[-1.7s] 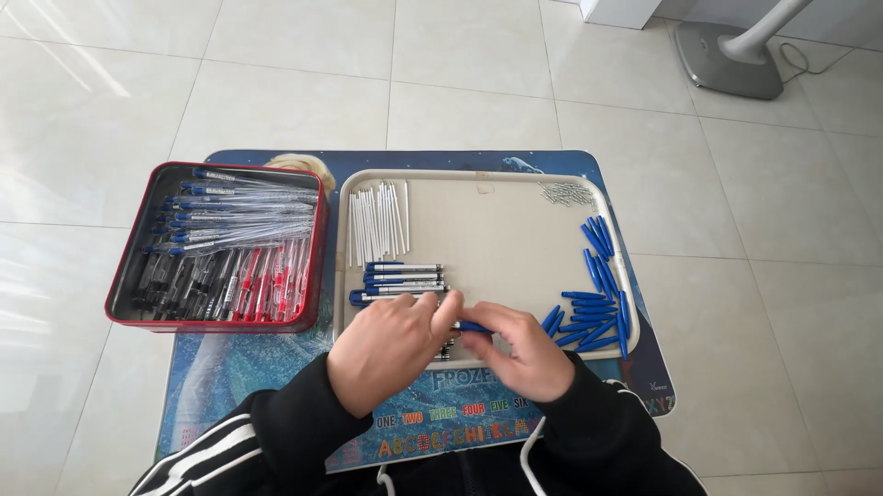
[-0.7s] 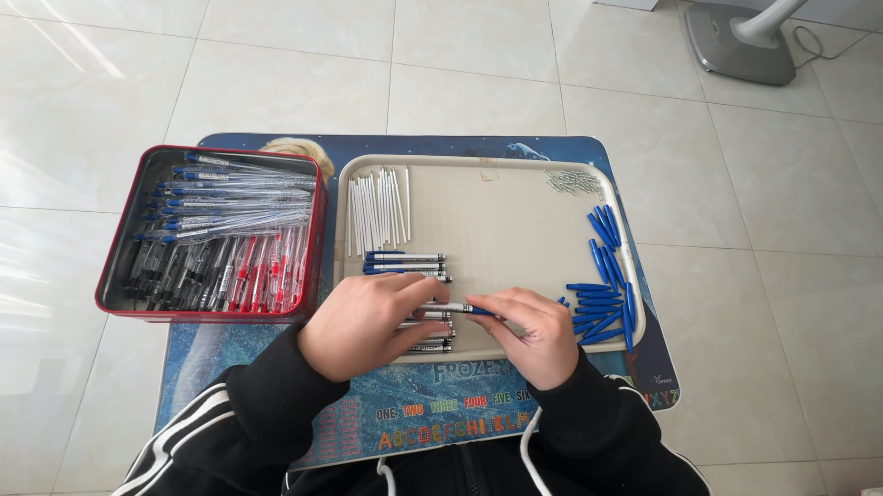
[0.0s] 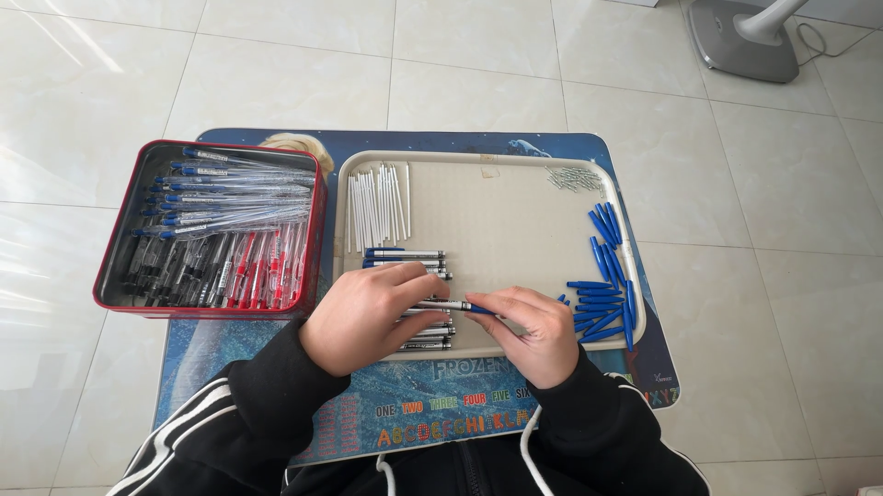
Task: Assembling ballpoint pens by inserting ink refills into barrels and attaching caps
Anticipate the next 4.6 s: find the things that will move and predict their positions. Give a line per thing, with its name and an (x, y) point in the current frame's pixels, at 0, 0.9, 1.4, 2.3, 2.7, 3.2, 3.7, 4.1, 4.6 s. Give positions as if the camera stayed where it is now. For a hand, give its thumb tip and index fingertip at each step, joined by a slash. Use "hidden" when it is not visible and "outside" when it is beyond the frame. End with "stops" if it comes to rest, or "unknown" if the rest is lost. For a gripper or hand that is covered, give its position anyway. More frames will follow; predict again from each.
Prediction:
white pen barrel with blue clip: (430, 303) (434, 302) (442, 300) (431, 274) hidden hidden hidden hidden hidden
blue pen tip section: (484, 310) (484, 311) (484, 307) (540, 304) (525, 317) (635, 269) (612, 202) (621, 201) (580, 267)
white ink refill: hidden hidden hidden (481, 281) (472, 311) (430, 204) (418, 193) stops
left hand: (444, 310)/(442, 300) (441, 304)/(442, 298) (432, 292)/(428, 301) (425, 297)/(423, 293) (447, 314)/(455, 305) (423, 253)/(435, 255) (405, 246)/(409, 244) (389, 253)/(394, 241) (370, 253)/(371, 243)
right hand: (470, 310)/(463, 295) (472, 308)/(462, 294) (473, 307)/(465, 290) (501, 293)/(501, 293) (481, 316)/(485, 310) (593, 259)/(597, 254) (591, 205)/(591, 200) (600, 195)/(600, 192) (558, 269)/(556, 261)

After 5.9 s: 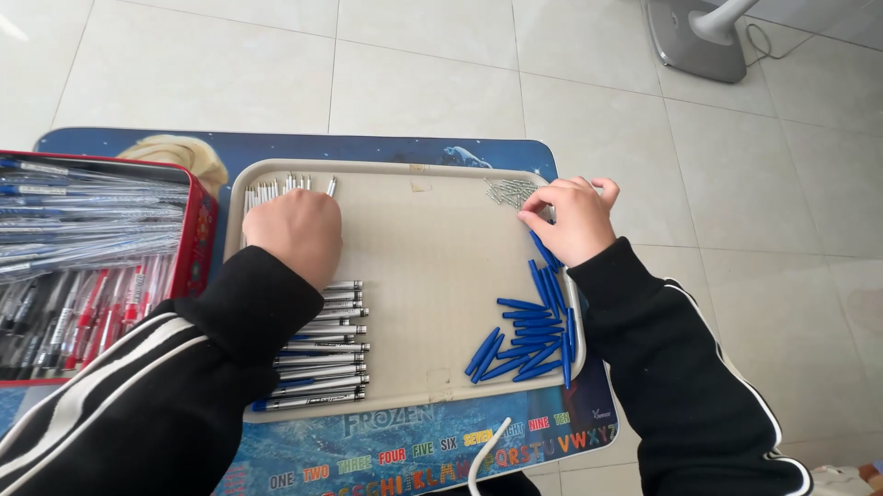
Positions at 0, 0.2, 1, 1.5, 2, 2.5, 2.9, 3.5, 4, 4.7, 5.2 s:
white ink refill: hidden hidden hidden (466, 410) (475, 420) (475, 414) (455, 400) (406, 394) (405, 415) (458, 360) (439, 320)
blue pen tip section: (481, 350) (481, 350) (481, 350) (481, 350) (481, 350) (481, 350) (481, 350) (458, 346) (454, 377) (489, 352) (498, 329)
small metal spring: hidden hidden hidden (518, 358) (509, 375) (506, 373) (476, 378) (426, 371) (429, 393) hidden hidden
left hand: (311, 231)/(310, 242) (314, 229)/(312, 240) (290, 321)/(276, 334) (440, 446)/(469, 411) (442, 456)/(479, 415) (440, 453)/(473, 413) (424, 437)/(457, 393) (376, 432)/(405, 395) (373, 450)/(411, 415) (307, 270)/(309, 292) (347, 297)/(342, 299)
right hand: (526, 211)/(522, 212) (516, 209)/(519, 209) (528, 212)/(530, 217) (531, 359)/(520, 354) (515, 377)/(499, 354) (515, 375)/(498, 349) (499, 359)/(488, 330) (453, 350)/(453, 344) (467, 362)/(452, 366) (483, 361)/(483, 349) (488, 343)/(485, 319)

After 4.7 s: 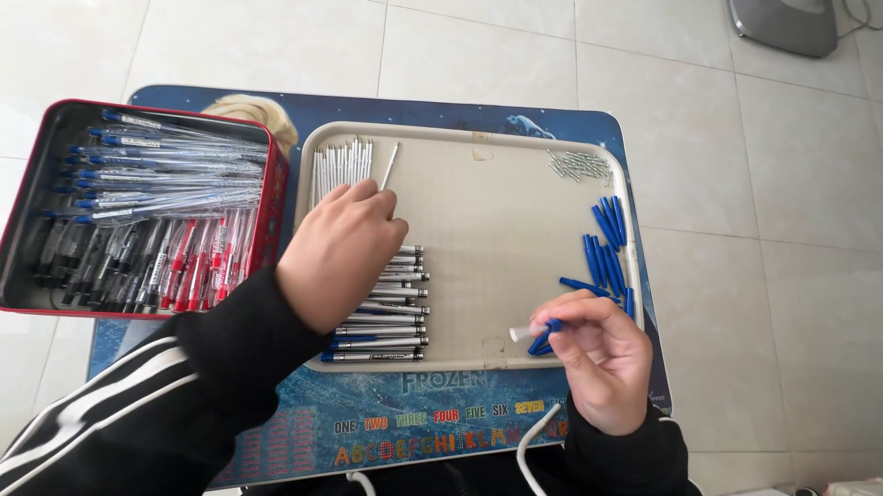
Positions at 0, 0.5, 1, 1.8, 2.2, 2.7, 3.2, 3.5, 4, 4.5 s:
white ink refill: (524, 331) (501, 291) (489, 308) hidden hidden hidden hidden hidden hidden hidden
blue pen tip section: (550, 327) (561, 305) (538, 316) (490, 344) (515, 346) (517, 344) (515, 344) (512, 345) (495, 341) (467, 387)
white pen barrel with blue clip: hidden (443, 256) (464, 302) (432, 343) (440, 340) (442, 340) (441, 339) (442, 342) (465, 340) (381, 372)
left hand: (373, 233)/(374, 255) (419, 259)/(416, 261) (440, 296)/(444, 295) (446, 353)/(448, 349) (461, 350)/(466, 339) (464, 354)/(466, 336) (462, 355)/(465, 337) (462, 356)/(468, 337) (464, 354)/(463, 336) (324, 335)/(416, 356)
right hand: (550, 333)/(551, 321) (552, 318)/(549, 293) (527, 329)/(524, 306) (492, 354)/(493, 334) (500, 355)/(486, 334) (508, 347)/(497, 349) (502, 349)/(491, 341) (509, 347)/(490, 352) (501, 336)/(491, 362) (524, 355)/(469, 322)

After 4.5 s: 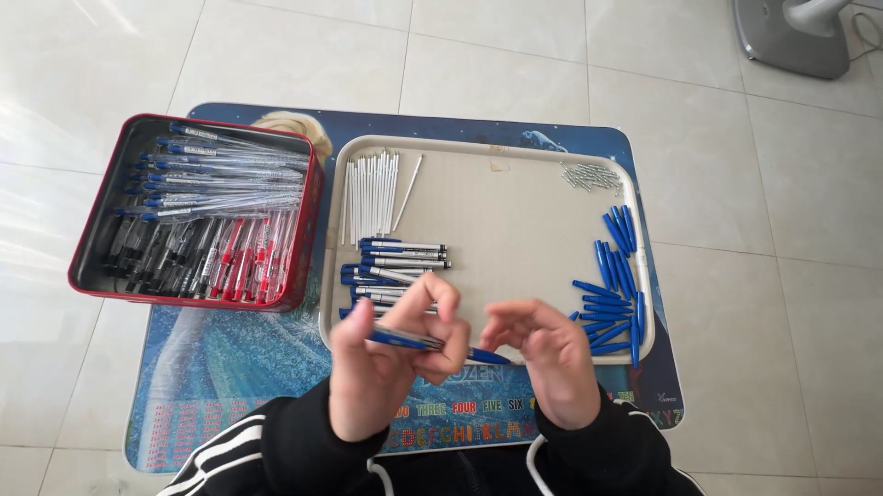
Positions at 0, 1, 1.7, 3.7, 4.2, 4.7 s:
blue pen tip section: (488, 357) (453, 385) (325, 307) hidden hidden hidden
white pen barrel with blue clip: (414, 342) (351, 353) (201, 340) hidden hidden hidden
left hand: (368, 304)/(442, 332) (287, 303)/(371, 338) (145, 296)/(280, 336) unknown
right hand: (538, 338)/(487, 314) (561, 310)/(521, 300) (554, 311)/(525, 299) unknown

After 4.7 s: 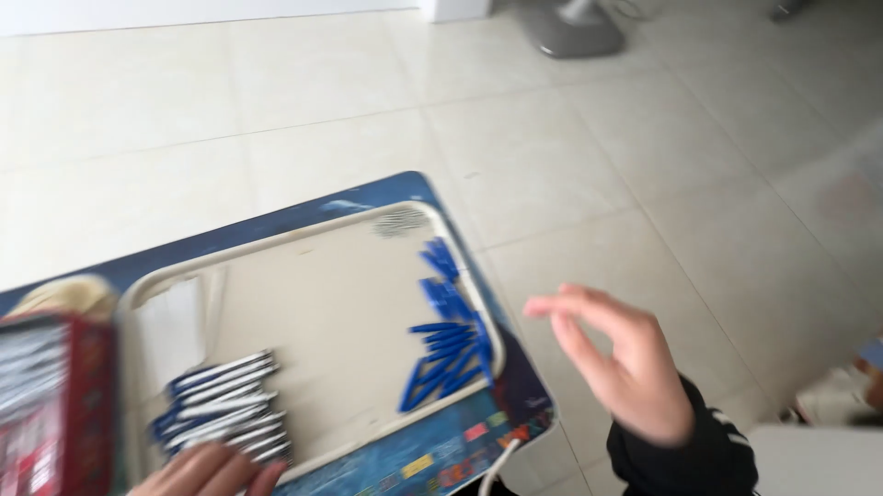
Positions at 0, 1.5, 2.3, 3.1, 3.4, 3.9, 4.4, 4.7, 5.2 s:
blue pen tip section: (459, 283) (459, 283) (459, 283) (459, 283) (459, 283) (459, 283) (459, 283) (460, 276) (408, 279)
white ink refill: hidden (226, 243) (246, 349) (290, 348) (297, 347) (297, 346) (276, 337) (265, 330) (276, 333)
small metal spring: hidden hidden hidden (379, 272) (372, 277) (372, 285) (350, 291) (339, 283) (348, 296)
left hand: (278, 449)/(248, 477) (256, 287)/(234, 281) (275, 356)/(275, 349) (326, 374)/(339, 373) (327, 374)/(342, 370) (326, 375)/(340, 371) (311, 366)/(328, 357) (296, 364)/(318, 348) (284, 356)/(305, 342)
right hand: (554, 318)/(527, 316) (410, 200)/(411, 197) (383, 213)/(384, 211) (385, 278)/(371, 277) (375, 285)/(363, 284) (377, 289)/(365, 286) (451, 275)/(447, 261) (442, 283)/(439, 280) (388, 292)/(378, 285)

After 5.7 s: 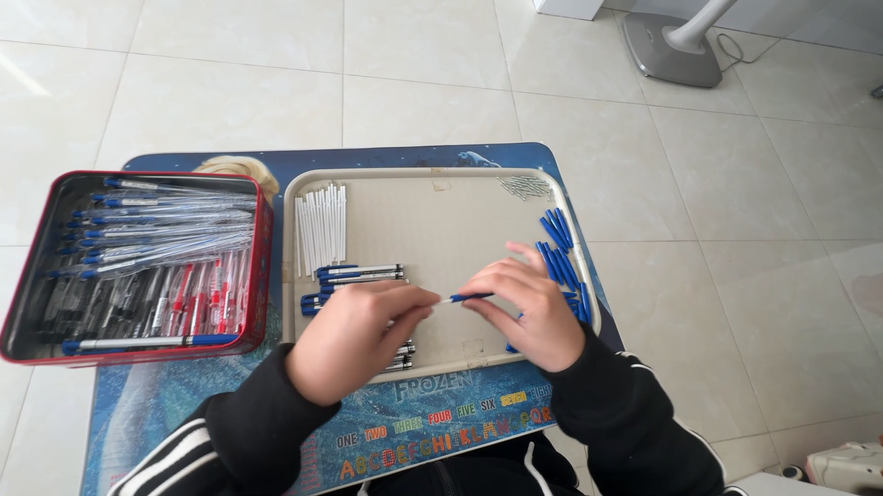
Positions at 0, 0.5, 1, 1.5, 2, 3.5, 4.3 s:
blue pen tip section: (473, 296) (467, 273) (479, 266) (478, 265) (456, 282) (463, 283) (464, 285)
white ink refill: (441, 300) (420, 276) (432, 266) (432, 263) hidden hidden hidden
white pen barrel with blue clip: (360, 270) (388, 269) (393, 261) (393, 266) (414, 283) stops
left hand: (422, 305)/(437, 304) (375, 274)/(373, 264) (386, 268)/(380, 262) (382, 273)/(382, 265) (414, 288)/(411, 281) (415, 284)/(414, 284) (416, 287)/(416, 288)
right hand: (464, 300)/(459, 297) (455, 277)/(445, 267) (468, 269)/(457, 261) (468, 267)/(455, 260) (444, 284)/(434, 276) (448, 287)/(442, 281) (447, 290)/(441, 283)

